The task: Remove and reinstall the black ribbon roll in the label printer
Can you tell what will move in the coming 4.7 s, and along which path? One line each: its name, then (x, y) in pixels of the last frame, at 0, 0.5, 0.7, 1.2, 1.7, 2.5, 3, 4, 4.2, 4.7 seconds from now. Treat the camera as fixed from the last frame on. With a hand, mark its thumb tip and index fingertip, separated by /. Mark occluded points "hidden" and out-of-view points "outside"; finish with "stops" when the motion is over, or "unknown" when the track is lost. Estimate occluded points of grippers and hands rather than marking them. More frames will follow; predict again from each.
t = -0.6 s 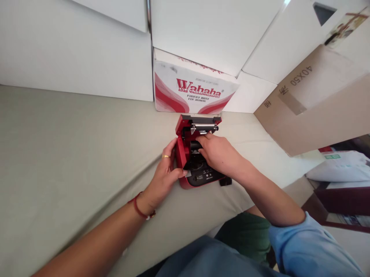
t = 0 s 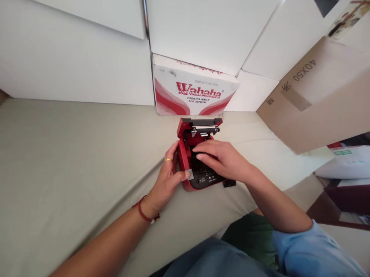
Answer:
red and black label printer: (198, 160) (200, 160) (202, 156) (204, 155) (202, 154) (203, 156) stops
black ribbon roll: (197, 156) (200, 154) (202, 154) (201, 153) (206, 171) (207, 172) (207, 172) (245, 149) (250, 160) (245, 181)
black ribbon roll: (230, 183) (230, 183) (230, 183) (230, 183) (230, 183) (230, 183) (230, 183) (230, 183) (230, 183) (227, 159)
left hand: (187, 171)/(180, 141) (190, 180)/(185, 151) (200, 195)/(220, 180) (200, 191)/(221, 179) (199, 191)/(220, 181) (189, 174)/(177, 140) (191, 170)/(176, 139) (188, 170)/(178, 142) stops
right hand: (197, 157)/(188, 155) (217, 206)/(207, 190) (222, 209)/(210, 191) (226, 115)/(210, 113) (226, 160)/(212, 161) (224, 192)/(213, 179) (223, 191)/(213, 181) (248, 153)/(231, 145) (251, 159)/(244, 158) (223, 156)/(217, 152)

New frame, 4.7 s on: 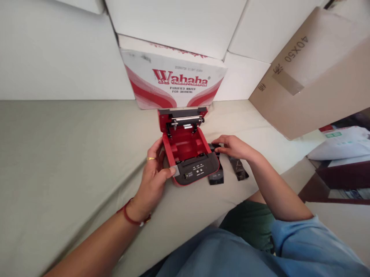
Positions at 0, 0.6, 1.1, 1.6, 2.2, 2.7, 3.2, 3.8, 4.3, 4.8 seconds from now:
black ribbon roll: (216, 152) (198, 153) (187, 147) (170, 156) (182, 154) (185, 152) (195, 166) stops
left hand: (176, 167)/(164, 138) (177, 167)/(165, 137) (177, 168)/(166, 137) (177, 166)/(165, 137) (191, 191)/(202, 173) (187, 185)/(201, 178) (186, 186)/(198, 179) (163, 173)/(177, 152) (169, 169)/(171, 145) (173, 169)/(160, 128)
right hand: (214, 148)/(208, 145) (210, 152)/(203, 139) (191, 142)/(185, 138) (199, 180)/(183, 174) (209, 202)/(194, 184) (206, 98)/(194, 94) (209, 144)/(195, 139) (207, 159)/(195, 154) (211, 176)/(198, 170) (213, 186)/(203, 175)

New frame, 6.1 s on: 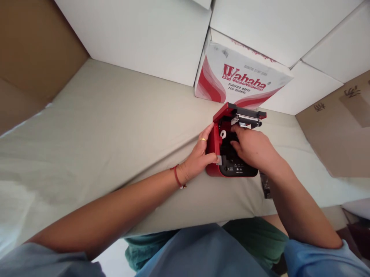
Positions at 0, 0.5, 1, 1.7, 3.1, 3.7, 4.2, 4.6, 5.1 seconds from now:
black ribbon roll: (266, 186) (266, 186) (267, 167) (243, 148) (230, 144) (230, 144) (237, 163) stops
black ribbon roll: (228, 139) (267, 153) (253, 143) stops
left hand: (217, 160)/(215, 123) (215, 159)/(215, 122) (215, 158)/(215, 123) (215, 158)/(215, 123) (218, 156)/(216, 124) (225, 176)/(241, 173) (226, 176)/(239, 173) (221, 169)/(235, 156) (214, 148)/(224, 146)
right hand: (234, 141)/(231, 134) (269, 150)/(267, 147) (263, 165)/(256, 158) (246, 150)/(234, 141) (241, 190)/(234, 170) (282, 135)/(273, 117) (264, 142)/(249, 137) (252, 154)/(239, 152) (258, 157)/(242, 154)

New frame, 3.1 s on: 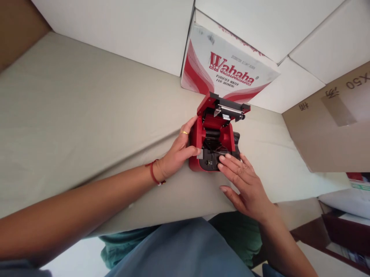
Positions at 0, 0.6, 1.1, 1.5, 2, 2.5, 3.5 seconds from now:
black ribbon roll: (212, 137) (213, 137) (220, 157) (221, 155) (221, 155) (221, 155) (215, 141)
left hand: (201, 150)/(200, 116) (207, 170)/(222, 167) (207, 170)/(220, 168) (202, 163)/(216, 149) (195, 141)/(207, 140) (200, 150)/(198, 111) (198, 152)/(199, 117)
right hand: (222, 185)/(214, 164) (264, 129)/(256, 111) (246, 135)/(232, 130) (235, 148)/(223, 147) (240, 151)/(225, 148) (236, 180)/(221, 168) (216, 141)/(211, 139)

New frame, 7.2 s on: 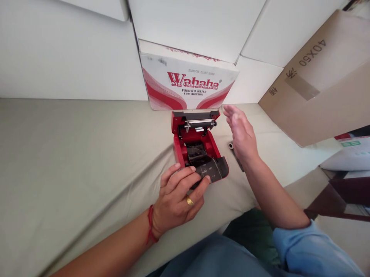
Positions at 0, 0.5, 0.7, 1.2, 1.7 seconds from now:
black ribbon roll: (196, 152) (206, 170) (208, 171) (206, 169) (206, 169)
left hand: (197, 187)/(215, 180) (197, 189)/(213, 183) (196, 189)/(210, 183) (179, 167)/(194, 159) (187, 172)/(170, 132)
right hand: (232, 113)/(221, 106) (226, 138)/(208, 140) (221, 159)/(207, 155) (221, 158)/(207, 154) (224, 192)/(210, 181)

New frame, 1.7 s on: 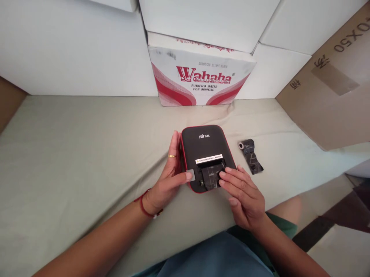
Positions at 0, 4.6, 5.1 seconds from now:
black ribbon roll: (247, 148) (206, 145) (206, 152)
left hand: (193, 173)/(178, 130) (193, 165)/(187, 133) (192, 164)/(187, 134)
right hand: (230, 196)/(216, 184) (209, 143)/(203, 139) (206, 149)/(202, 153)

